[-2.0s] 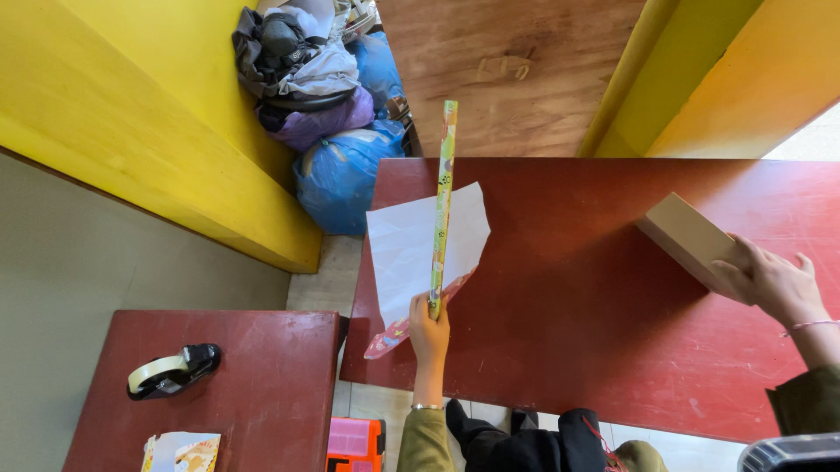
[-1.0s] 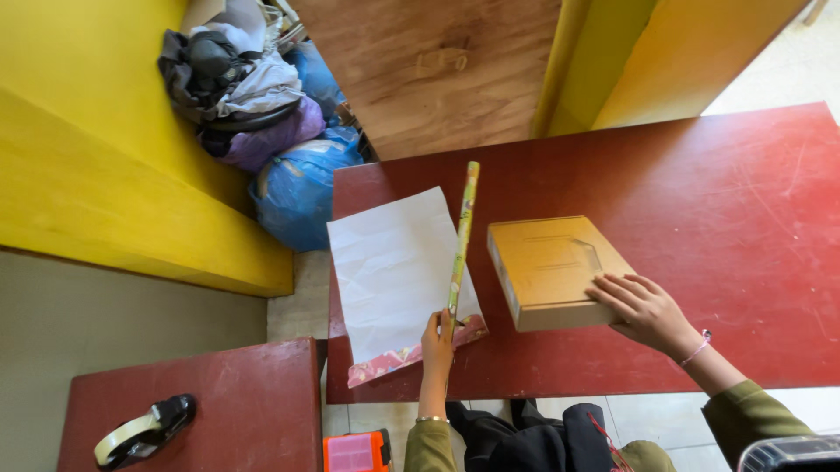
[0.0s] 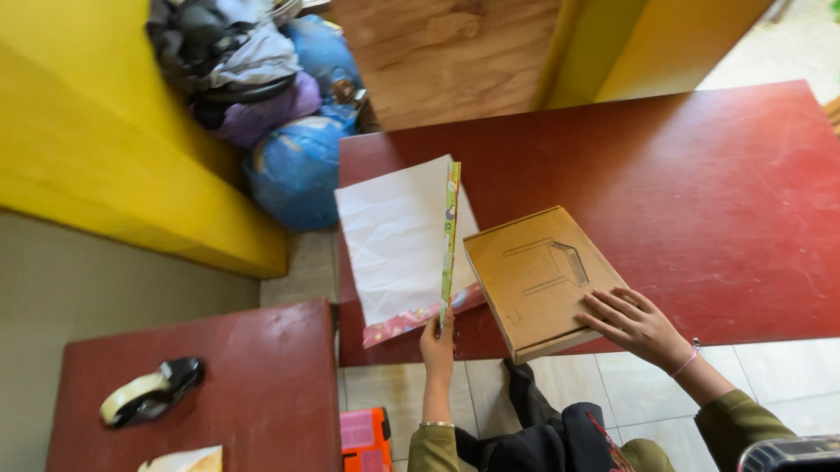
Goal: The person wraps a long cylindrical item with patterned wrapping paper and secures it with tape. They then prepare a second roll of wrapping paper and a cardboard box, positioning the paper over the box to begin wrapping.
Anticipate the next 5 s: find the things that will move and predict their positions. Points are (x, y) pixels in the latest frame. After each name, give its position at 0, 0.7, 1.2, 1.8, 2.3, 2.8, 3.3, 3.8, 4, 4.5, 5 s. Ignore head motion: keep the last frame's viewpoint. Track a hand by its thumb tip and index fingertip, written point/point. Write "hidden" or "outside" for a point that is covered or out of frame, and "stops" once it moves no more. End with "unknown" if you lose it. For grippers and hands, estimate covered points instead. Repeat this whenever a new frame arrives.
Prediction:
green animal-print wrapping paper roll: (449, 252) outside outside outside (246, 424) (237, 420) (231, 418) (206, 423) (196, 428) stops
flat brown cardboard box: (543, 282) outside outside outside outside stops
left hand: (449, 313)/(454, 318) outside outside outside (262, 441)/(243, 440) (250, 445)/(227, 444) (246, 445)/(226, 445) (221, 448)/(205, 448) (216, 456)/(199, 454) (215, 462)/(192, 457) (207, 459)/outside
right hand: (599, 323)/(576, 312) (403, 372)/(364, 377) (319, 349)/(283, 381) (270, 396)/(250, 400) (256, 419)/(236, 426) (252, 406)/(241, 413) (248, 410)/(233, 415) (219, 418)/(198, 428) (208, 425)/(188, 435) (203, 431)/(184, 439) (212, 414)/(191, 421)

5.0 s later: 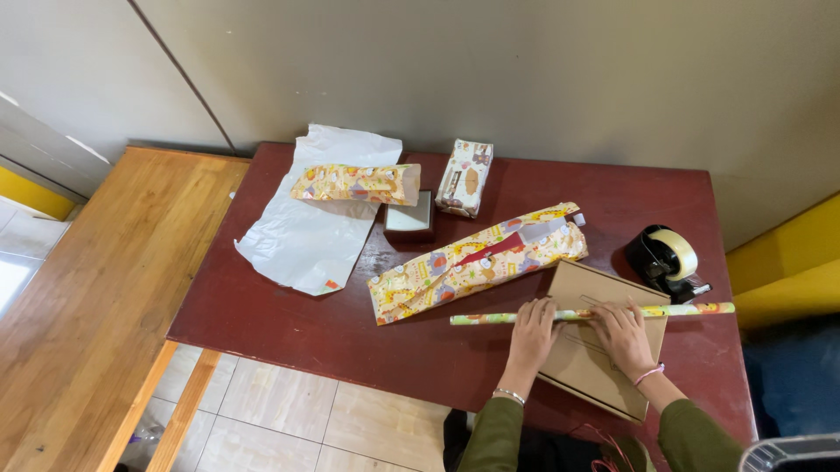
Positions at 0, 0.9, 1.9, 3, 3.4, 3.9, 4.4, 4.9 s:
green animal-print wrapping paper roll: (591, 315) (585, 304) (576, 306) stops
left hand: (561, 323)/(554, 304) (549, 318)/(548, 303) (544, 320)/(550, 305) stops
right hand: (592, 323)/(593, 307) (597, 314)/(600, 299) (595, 316)/(596, 307) (570, 334)/(567, 313) (568, 334)/(564, 313) (569, 335)/(562, 315) (564, 331)/(560, 316) (569, 327)/(562, 316)

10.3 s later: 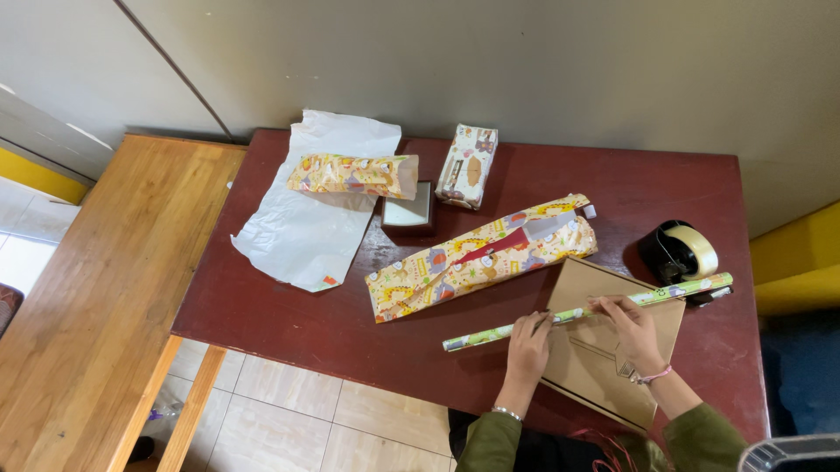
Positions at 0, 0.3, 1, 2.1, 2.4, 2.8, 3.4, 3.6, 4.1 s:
green animal-print wrapping paper roll: (587, 312) (585, 313) (583, 311) (582, 313) (582, 312) (587, 305) (600, 307) (608, 306) (624, 310)
left hand: (544, 331)/(550, 315) (545, 328)/(548, 313) (549, 332)/(553, 316) (553, 333)/(555, 323) (553, 332)/(554, 323) (556, 331)/(554, 324) (557, 338)/(559, 332) (562, 340)/(559, 332) (565, 341)/(560, 322)
right hand: (609, 302)/(598, 301) (647, 313)/(638, 302) (701, 321)/(700, 315) (716, 335)/(788, 303) (714, 325)/(745, 316) (657, 325)/(653, 311) (601, 316)/(599, 305) (606, 315)/(603, 303) (616, 323)/(608, 312)

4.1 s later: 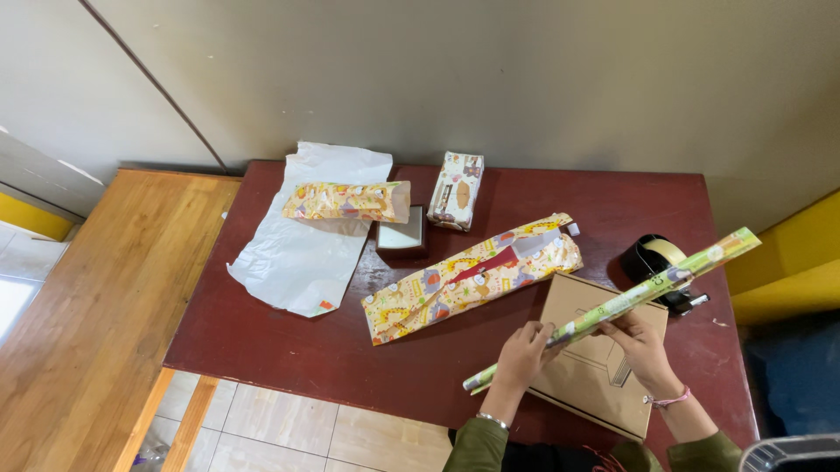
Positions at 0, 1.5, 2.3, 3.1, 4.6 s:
green animal-print wrapping paper roll: (612, 311) (618, 322) (620, 339) (597, 330) (609, 335)
left hand: (558, 346)/(551, 327) (554, 331)/(596, 320) (573, 318)/(582, 289) (574, 343)/(581, 324) (578, 379)/(579, 340)
right hand: (606, 324)/(597, 315) (642, 345)/(639, 333) (651, 374)/(656, 352) (601, 363)/(602, 301) (595, 312)/(611, 284)

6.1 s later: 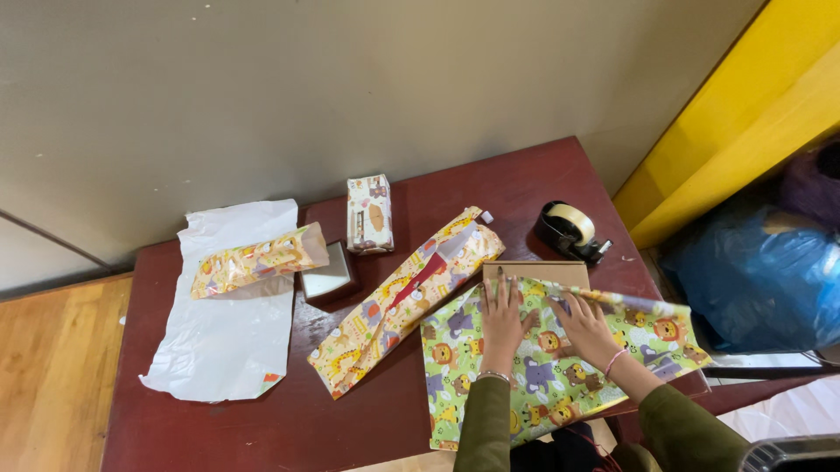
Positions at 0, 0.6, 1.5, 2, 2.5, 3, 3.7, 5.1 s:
green animal-print wrapping paper roll: (551, 357) (547, 363) (550, 361) (549, 360) (547, 366) (561, 357) (536, 327) (507, 330)
long yellow patterned paper package: (406, 300) (406, 300) (406, 300) (406, 300) (404, 313) (402, 318) (271, 253) (249, 317)
left hand: (540, 309)/(513, 276) (537, 318)/(513, 284) (515, 307)/(501, 282) (478, 299)/(465, 286) (441, 313)/(399, 276) (419, 337)/(405, 283) (298, 276)/(261, 241) (301, 293)/(256, 270)
right hand: (553, 361)/(551, 298) (536, 340)/(550, 288) (536, 320)/(553, 283) (536, 320)/(554, 283) (541, 323)/(557, 285) (548, 316)/(561, 278) (543, 286)/(561, 251) (484, 291)/(492, 258)

